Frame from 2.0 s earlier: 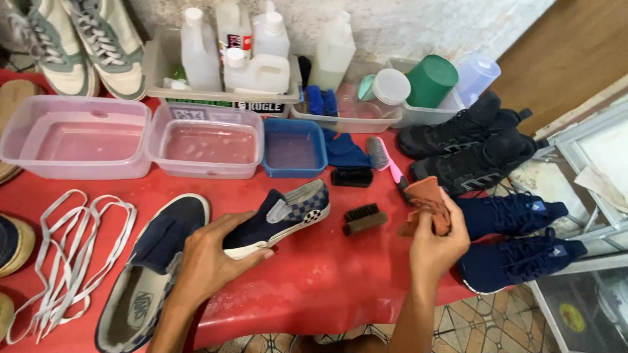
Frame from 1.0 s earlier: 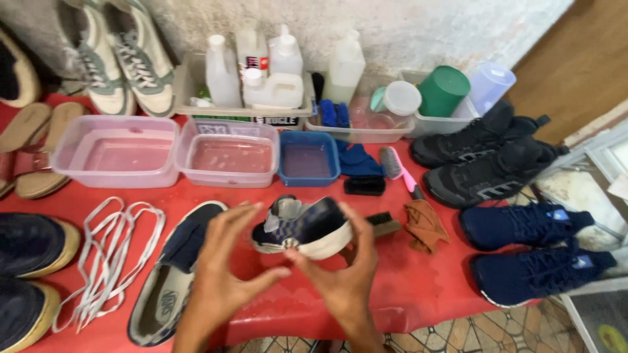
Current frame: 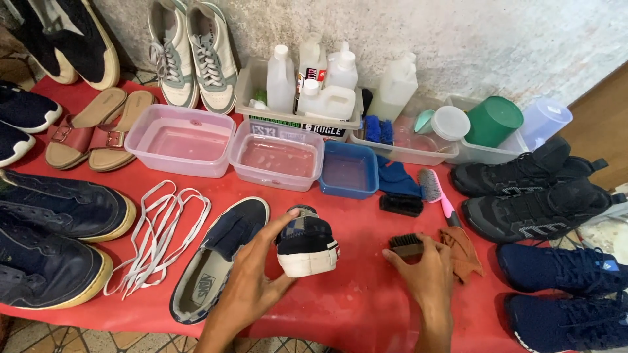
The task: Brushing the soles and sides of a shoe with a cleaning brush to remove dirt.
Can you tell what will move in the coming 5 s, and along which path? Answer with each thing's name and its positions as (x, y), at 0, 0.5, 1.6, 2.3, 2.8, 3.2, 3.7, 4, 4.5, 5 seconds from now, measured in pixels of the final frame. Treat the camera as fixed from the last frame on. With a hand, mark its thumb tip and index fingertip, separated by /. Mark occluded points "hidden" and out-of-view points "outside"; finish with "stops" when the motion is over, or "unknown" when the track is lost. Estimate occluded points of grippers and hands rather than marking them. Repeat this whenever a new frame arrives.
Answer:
navy checkered slip-on shoe: (305, 243) (292, 261) (278, 273) (286, 277) (331, 262) (340, 251) (330, 255) (324, 254) stops
wooden brush with dark bristles: (408, 246) (385, 212) (281, 149) (301, 138) (391, 235) (390, 272) (353, 299) (367, 282) (362, 278) (376, 271)
left hand: (301, 269)/(295, 214) (282, 281)/(294, 232) (261, 291)/(283, 253) (265, 296)/(293, 262) (327, 284)/(334, 239) (346, 282)/(341, 246) (338, 282)/(333, 250) (335, 285)/(330, 242) (332, 282)/(319, 246) (338, 279)/(332, 247)
right hand: (385, 252)/(418, 235) (370, 230)/(405, 192) (267, 163)/(292, 139) (291, 152)/(308, 118) (404, 246)/(404, 214) (352, 299)/(398, 253) (333, 319)/(342, 287) (327, 310)/(375, 270) (333, 311)/(367, 266) (344, 288)/(384, 261)

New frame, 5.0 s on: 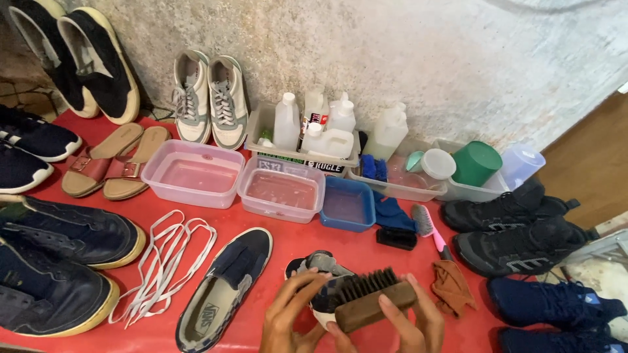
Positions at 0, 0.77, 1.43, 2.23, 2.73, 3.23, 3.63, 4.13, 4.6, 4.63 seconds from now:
navy checkered slip-on shoe: (322, 282) (328, 280) (338, 286) (334, 298) (329, 288) (332, 291) (323, 290) (323, 279) (324, 282) (327, 285)
wooden brush with dark bristles: (373, 300) (345, 319) (352, 324) (400, 309) (344, 327) (377, 317) (387, 300) (338, 324) (333, 332) (343, 332)
left hand: (336, 310)/(331, 278) (334, 318)/(330, 285) (329, 323)/(339, 291) (345, 321)/(334, 294) (340, 322)/(324, 291) (336, 314)/(330, 286) (317, 317)/(326, 288) (322, 317)/(330, 303) (320, 312)/(332, 300) (325, 314)/(330, 299)
right hand: (343, 318)/(380, 291) (389, 294)/(372, 297) (344, 326)/(359, 307) (382, 322)/(415, 313) (340, 332)/(341, 312) (390, 311)/(395, 296) (345, 329)/(387, 294) (339, 337)/(341, 314) (319, 334)/(352, 303) (320, 339)/(353, 305)

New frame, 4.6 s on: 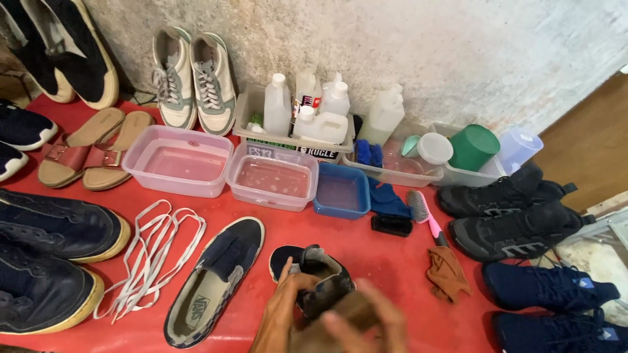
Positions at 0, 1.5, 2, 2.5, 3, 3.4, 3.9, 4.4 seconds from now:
navy checkered slip-on shoe: (319, 276) (316, 281) (324, 282) (320, 281) (319, 285) (315, 288) stops
wooden brush with dark bristles: (336, 323) (350, 321) (299, 334) (353, 320) (368, 318) (383, 306) (377, 309) (382, 307)
left hand: (317, 305)/(323, 289) (314, 329)/(310, 298) (314, 305)/(318, 297) (315, 329)/(312, 299) (327, 314)/(311, 298) (319, 316)/(304, 298) (327, 318)/(310, 298) (324, 318)/(311, 295)
right hand: (313, 330)/(346, 295) (318, 332)/(344, 304) (308, 325)/(315, 314) (318, 332)/(345, 306) (325, 329)/(356, 309) (342, 320)/(379, 297) (333, 326)/(370, 301) (334, 323)/(377, 299)

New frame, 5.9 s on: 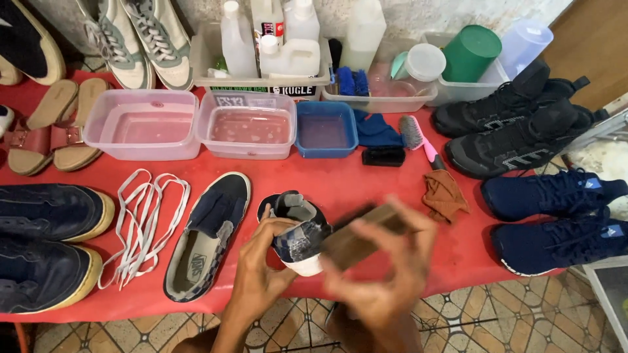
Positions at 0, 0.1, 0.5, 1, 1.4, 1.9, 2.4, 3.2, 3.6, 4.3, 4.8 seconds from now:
wooden brush with dark bristles: (361, 235) (367, 230) (337, 257) (303, 278) (294, 280) (285, 284) (301, 274) (354, 239) (293, 278) (370, 232) (349, 219)
left hand: (309, 260)/(297, 235) (304, 259)/(297, 237) (306, 261)/(296, 238) (308, 264)/(293, 236) (308, 253)/(303, 243) (304, 246)/(306, 239) (306, 256)/(295, 241) (308, 254)/(300, 242) (301, 259)/(309, 244) (298, 253)/(294, 242) (301, 254)/(293, 240)
right hand: (320, 260)/(354, 227) (323, 248)/(361, 222) (298, 271)/(322, 248) (272, 299)/(292, 261) (276, 289)/(284, 264) (261, 301)/(285, 262) (267, 305)/(290, 262) (311, 259)/(345, 228) (275, 282)/(277, 263) (324, 242)/(358, 223) (330, 234)/(356, 201)

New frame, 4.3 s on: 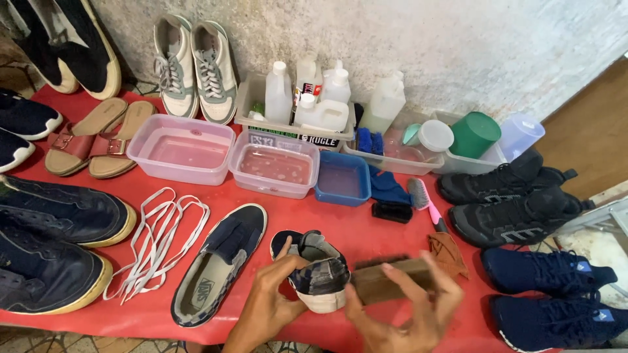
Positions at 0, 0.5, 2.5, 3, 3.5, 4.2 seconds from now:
wooden brush with dark bristles: (391, 279) (371, 265) (388, 289) (344, 305) (335, 311) (336, 312)
left hand: (314, 292)/(313, 279) (318, 293)/(313, 277) (335, 302)/(319, 282) (327, 302)/(321, 283) (327, 299)/(323, 282) (306, 300)/(309, 282)
right hand: (346, 283)/(382, 269) (351, 277)/(378, 249) (347, 292)/(378, 276) (380, 317)/(384, 317) (322, 311)/(325, 287) (327, 330)/(331, 294)

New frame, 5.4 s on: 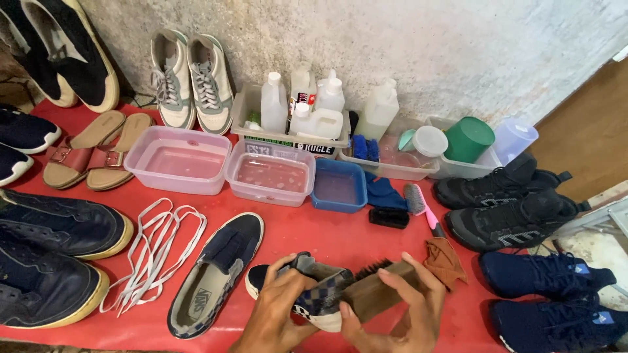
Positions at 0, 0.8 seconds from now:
navy checkered slip-on shoe: (313, 288) (300, 286)
wooden brush with dark bristles: (378, 288) (387, 251)
left hand: (327, 313)/(315, 290) (299, 316)/(288, 271)
right hand: (342, 297)/(382, 268) (371, 252)/(393, 242)

